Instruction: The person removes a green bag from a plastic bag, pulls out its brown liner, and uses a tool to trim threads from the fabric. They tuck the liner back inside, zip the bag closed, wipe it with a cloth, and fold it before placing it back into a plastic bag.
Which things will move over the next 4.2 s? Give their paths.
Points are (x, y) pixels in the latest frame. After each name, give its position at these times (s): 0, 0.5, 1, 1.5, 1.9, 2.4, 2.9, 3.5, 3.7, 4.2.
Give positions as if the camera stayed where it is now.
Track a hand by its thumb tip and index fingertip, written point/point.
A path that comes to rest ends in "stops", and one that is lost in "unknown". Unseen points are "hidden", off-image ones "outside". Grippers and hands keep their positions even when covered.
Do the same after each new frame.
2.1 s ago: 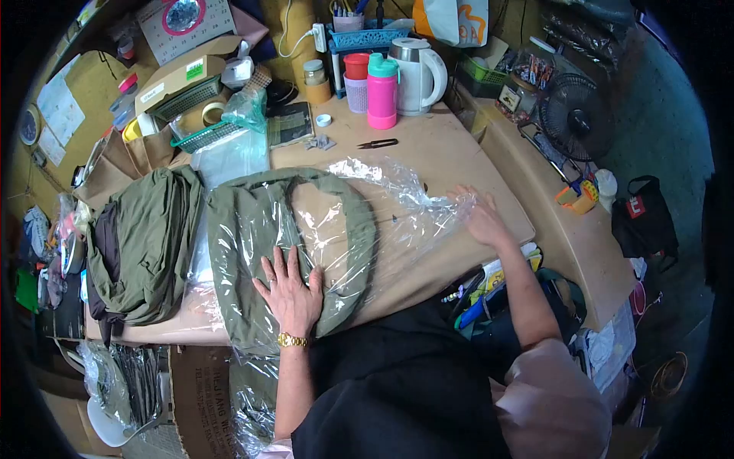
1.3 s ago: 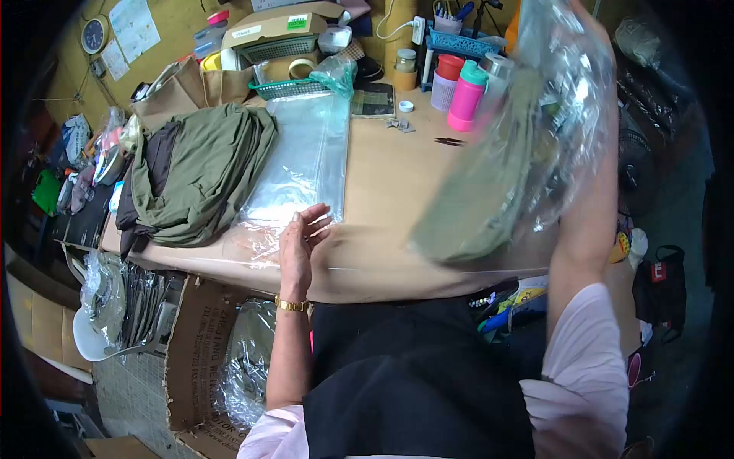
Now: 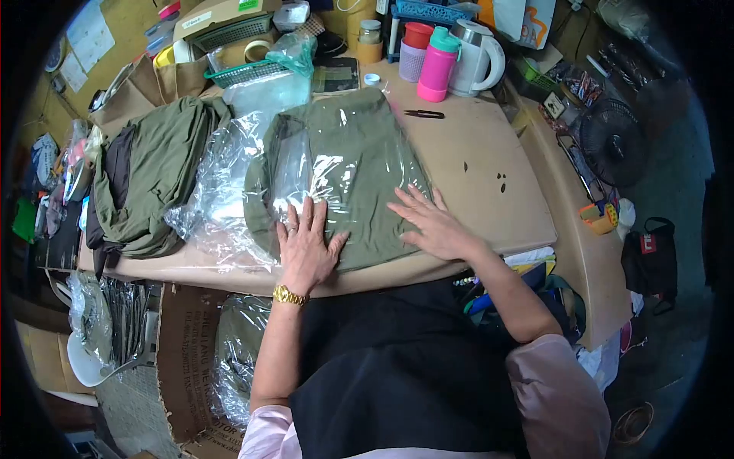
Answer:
green bag in clear plastic wrap: (335, 184) (344, 189) (342, 213) (338, 217) (343, 212) (346, 213) (351, 207) (395, 208) (391, 208) (398, 207)
left hand: (343, 231)/(321, 199) (390, 257)/(377, 217) (310, 174)/(293, 149) (206, 229)/(181, 224) (196, 231)/(199, 243) (198, 206)/(197, 220) (205, 173)/(199, 198) (154, 194)/(170, 204) (234, 232)/(232, 239) (228, 186)/(226, 201)
right hand: (404, 234)/(392, 202) (436, 252)/(430, 248) (355, 148)/(363, 123) (349, 220)/(340, 169) (335, 303)/(313, 266) (416, 188)/(432, 178) (413, 157)/(431, 158) (413, 167)/(421, 142) unknown

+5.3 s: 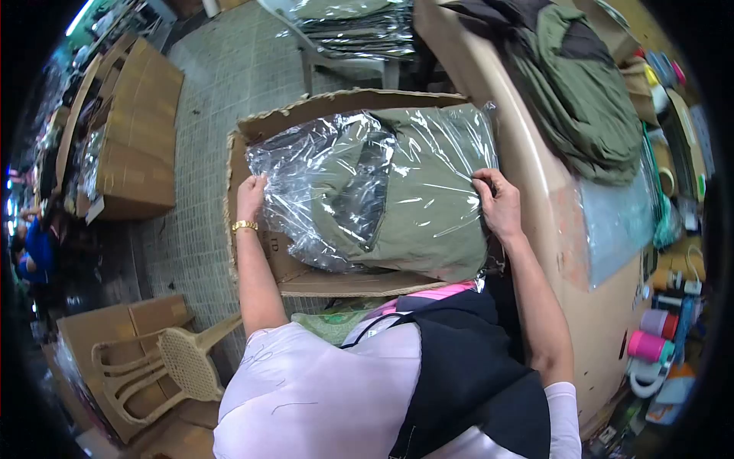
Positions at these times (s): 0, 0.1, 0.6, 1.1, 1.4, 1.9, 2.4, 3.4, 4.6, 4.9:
green bag in clear plastic wrap: (390, 189) (374, 192) (548, 288) stops
green bag with brown liner: (573, 98) (573, 98) (573, 98) (582, 95) (583, 93) (583, 302) (576, 317) (566, 331) (559, 341) (568, 349)
black thread snips: (625, 347) (625, 347) (625, 347) (625, 347) (623, 339) hidden hidden (604, 326) (604, 338) (637, 299)
left hand: (266, 170)/(265, 186) (263, 180)/(263, 189) (463, 158)/(463, 122) (613, 152)/(606, 133) (632, 94)/(622, 86) (573, 364)/(593, 354) (576, 325)/(588, 317) (574, 322)/(592, 311) (624, 252)/(628, 219) (634, 289)/(647, 269)
right hand: (477, 180)/(477, 171) (459, 178)/(458, 169) (448, 255)/(446, 237) (625, 333)/(632, 329) (624, 342)/(626, 343) (610, 350)/(619, 340) (592, 330)/(608, 322) (605, 328)/(610, 320) (602, 331)/(608, 325) (632, 293)/(630, 286)

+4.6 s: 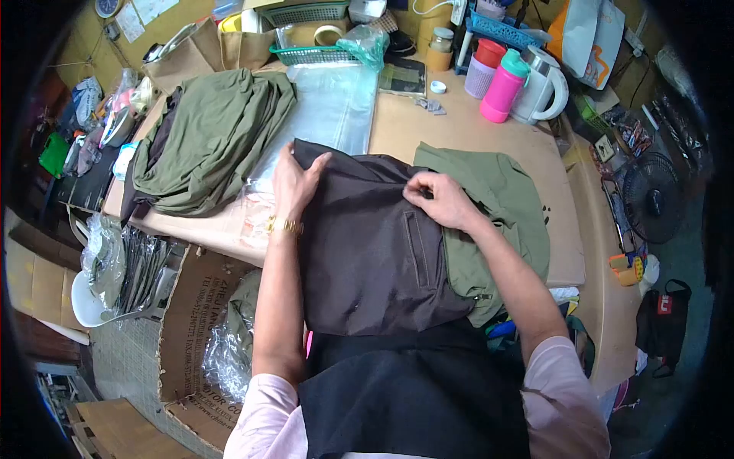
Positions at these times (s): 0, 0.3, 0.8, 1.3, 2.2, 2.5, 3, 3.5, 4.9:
green bag with brown liner: (427, 235) (430, 235) (401, 231) (409, 233) (419, 223) (418, 223) (418, 223) (416, 223) (412, 221)
black thread snips: (422, 192) (364, 148) (439, 103) (394, 198) (361, 233) (348, 232) (347, 228) (343, 224) (356, 247)
left hand: (319, 152)/(288, 139) (332, 164)/(318, 137) (244, 302)/(239, 292) (326, 270)/(313, 248) (332, 266)/(328, 258) (337, 264)/(321, 238) (340, 261)/(319, 231) stops
right hand: (409, 195)/(408, 183) (346, 161)/(344, 159) (415, 98)/(416, 103) (388, 199)/(380, 181) (352, 237)/(353, 227) (338, 242)/(342, 225) (336, 242)/(344, 228) (337, 246)/(344, 233) (345, 262)/(337, 248)

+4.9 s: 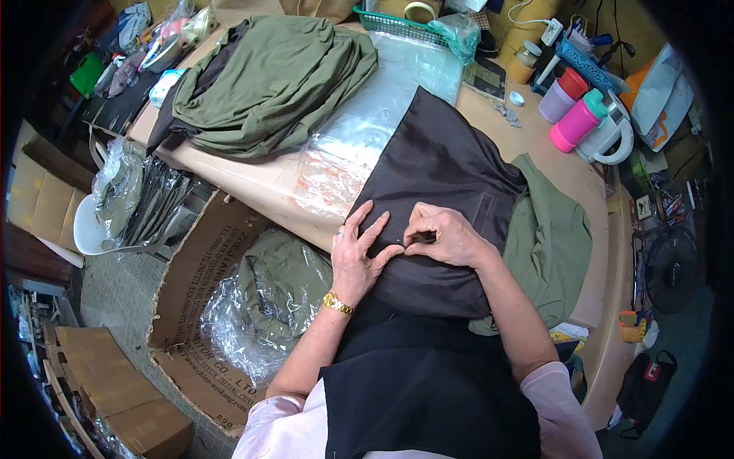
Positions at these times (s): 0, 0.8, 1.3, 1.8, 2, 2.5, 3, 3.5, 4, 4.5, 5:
green bag with brown liner: (482, 227) (485, 240) (487, 253) (491, 266) (506, 273) (510, 271) (518, 281) (537, 273) (541, 274) (536, 269) (534, 266)
black thread snips: (421, 238) (459, 139) (470, 187) (494, 206) (500, 207) (489, 219) (507, 225) (516, 228) (521, 225) (508, 222) (513, 226)
left hand: (398, 246)/(387, 211) (403, 316)/(392, 301) (417, 158)/(406, 142) (391, 165)/(405, 165) (425, 180)/(436, 169) (442, 196)/(444, 188) (439, 197)/(443, 210) (484, 205)/(477, 217) (493, 204)/(488, 216) (480, 205)/(477, 209) (477, 201)/(474, 208)
right hand: (408, 251)/(403, 235) (443, 131)/(453, 121) (447, 188)/(452, 179) (471, 206)/(479, 200) (474, 200)/(480, 196) (464, 212)/(468, 209) (504, 235)/(521, 207) (517, 240)/(540, 246) (510, 232)/(527, 233) (507, 228)/(528, 233) (513, 230)/(538, 236)

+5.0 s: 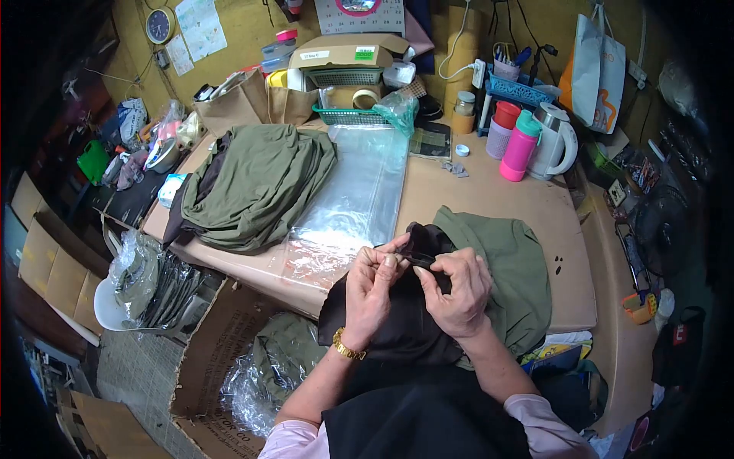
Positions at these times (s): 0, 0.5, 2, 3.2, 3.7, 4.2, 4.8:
green bag with brown liner: (450, 287) (466, 287) (465, 282) (453, 278) (448, 281) (441, 277) (432, 285)
black thread snips: (417, 262) (428, 271) (412, 253) (502, 260) (444, 229) (391, 202) (419, 239)
left hand: (389, 252)/(391, 257) (402, 259)/(402, 264) (358, 240)/(358, 239) (348, 243)/(349, 240) (322, 250)/(308, 234) (365, 208)/(353, 202) (353, 240)/(345, 223)
right hand: (423, 265)/(436, 263) (415, 268)/(434, 265) (396, 251)/(402, 236) (480, 258)/(486, 264) (517, 237)/(522, 230) (374, 201)/(377, 199) (398, 235)/(404, 237)

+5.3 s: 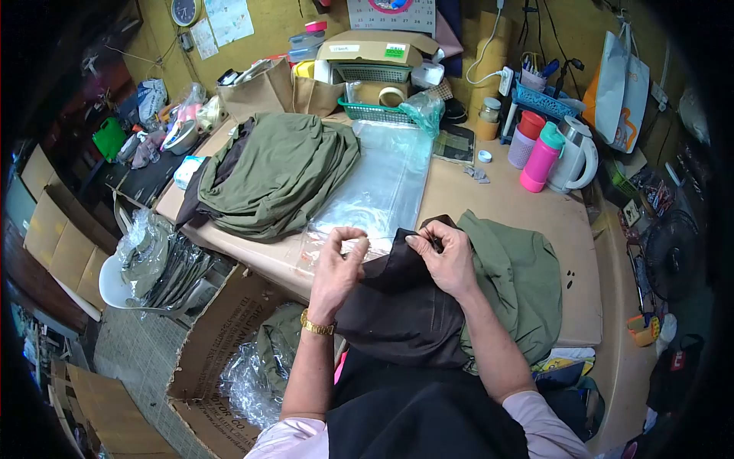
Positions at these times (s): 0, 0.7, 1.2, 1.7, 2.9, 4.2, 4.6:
black thread snips: (435, 242) (438, 236) (413, 251) (418, 251) (435, 244) (424, 253) (418, 250)
left hand: (365, 234)/(367, 235) (371, 233)/(393, 240) (378, 232)/(394, 242) (384, 235)/(400, 240) (386, 235)/(404, 245) (391, 233)/(400, 246) (396, 234)/(405, 247)
right hand: (409, 234)/(421, 241) (422, 238)/(437, 213) (417, 258)/(419, 246) (422, 255)/(435, 255) (416, 244)/(433, 236) (428, 259)/(431, 243) (427, 256)/(427, 243)

